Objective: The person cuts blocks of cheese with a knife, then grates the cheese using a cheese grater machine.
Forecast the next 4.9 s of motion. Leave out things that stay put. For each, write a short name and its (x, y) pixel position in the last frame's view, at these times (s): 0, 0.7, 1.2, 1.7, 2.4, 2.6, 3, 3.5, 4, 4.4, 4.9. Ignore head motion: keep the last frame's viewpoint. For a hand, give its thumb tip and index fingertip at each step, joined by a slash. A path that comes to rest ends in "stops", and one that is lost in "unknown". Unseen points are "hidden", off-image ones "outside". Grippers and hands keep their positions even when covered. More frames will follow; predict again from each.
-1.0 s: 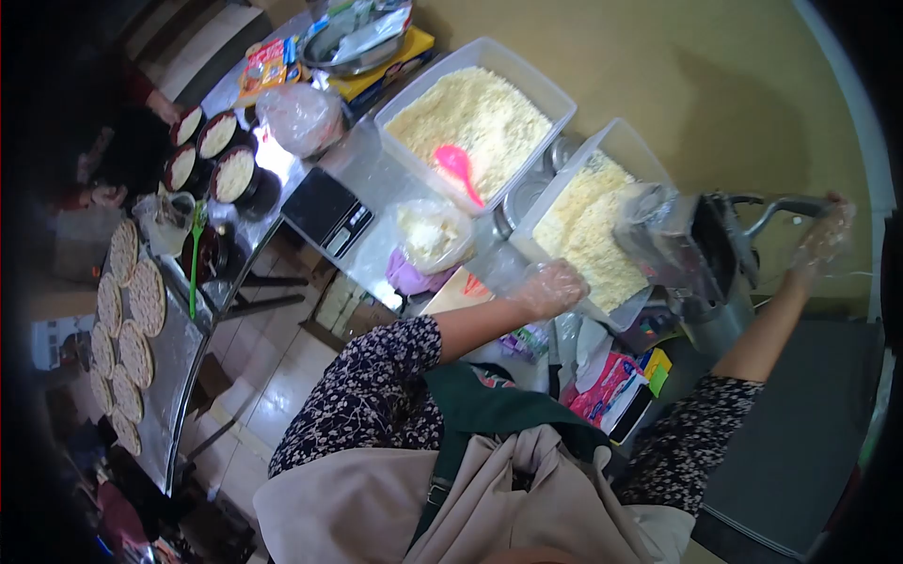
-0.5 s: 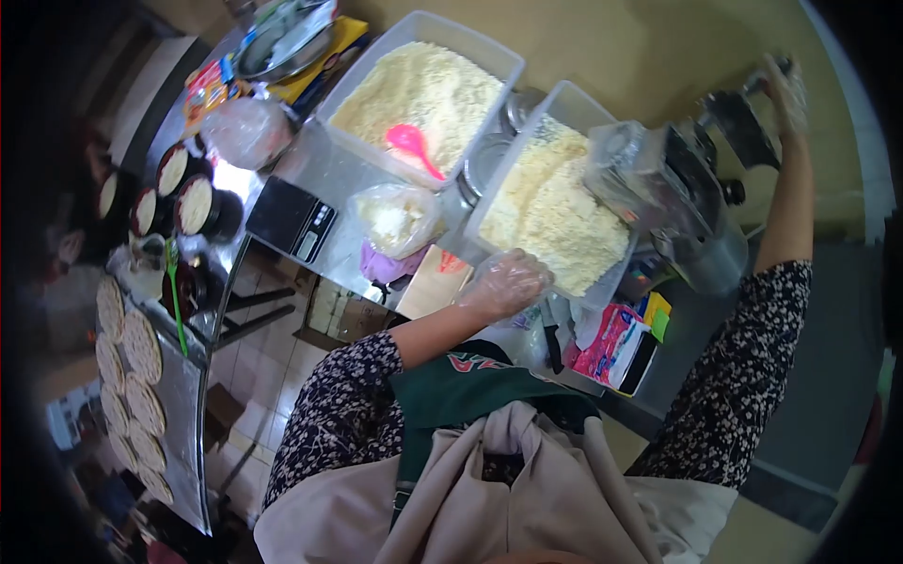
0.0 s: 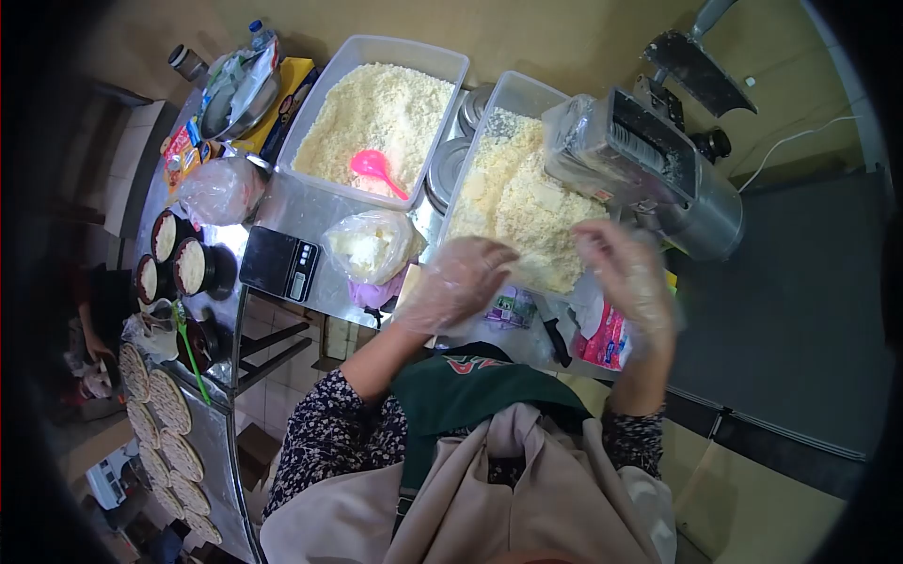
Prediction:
pink plastic spoon: (375, 169) (367, 163) (424, 148) (569, 216) (543, 195) (562, 210) (530, 198) (526, 180) (542, 206) (579, 204) (513, 202)
left hand: (505, 274)/(511, 255) (354, 276)/(357, 263) (425, 244)/(423, 211) (462, 200)/(460, 164) stops
right hand: (587, 244)/(585, 232) (383, 173)/(386, 169) (442, 183)/(452, 172) (558, 240)/(561, 245) (545, 223)/(548, 226) (567, 249)/(582, 234) (536, 228)/(537, 234) (530, 209)/(539, 202) (540, 233)/(540, 240) (562, 220)/(568, 223) (534, 228)/(537, 228)

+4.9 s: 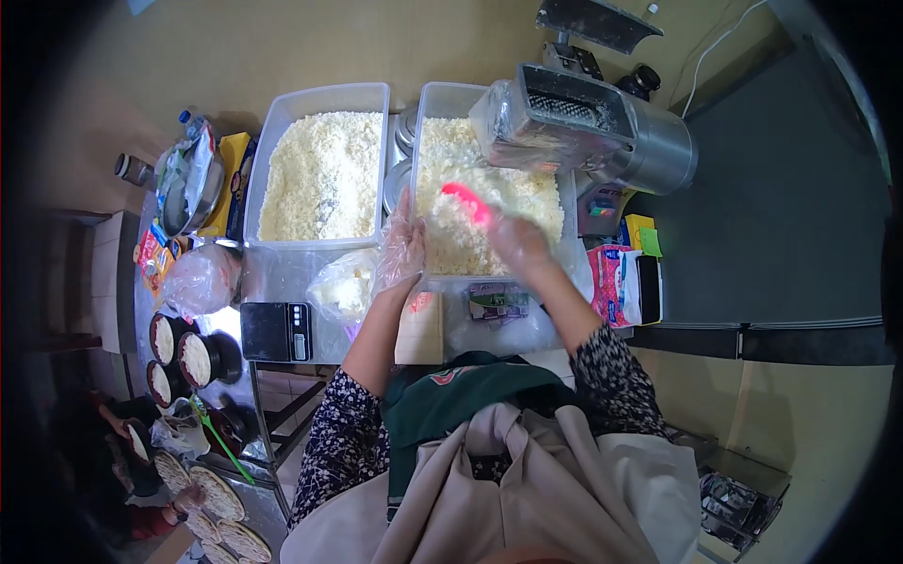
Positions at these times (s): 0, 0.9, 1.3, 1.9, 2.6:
pink plastic spoon: (468, 203) (515, 221) stops
dark upper refrigerator door: (815, 344) (815, 344) (845, 329) (840, 362) (820, 418)
left hand: (418, 219)/(405, 187) (412, 218)/(390, 185) (448, 235)/(418, 191) (608, 354)/(609, 320) (721, 336)/(737, 321)
right hand: (497, 220)/(501, 219) (625, 273)/(628, 255) (778, 345)/(780, 340) (770, 388)/(779, 372) (789, 474)/(798, 488)

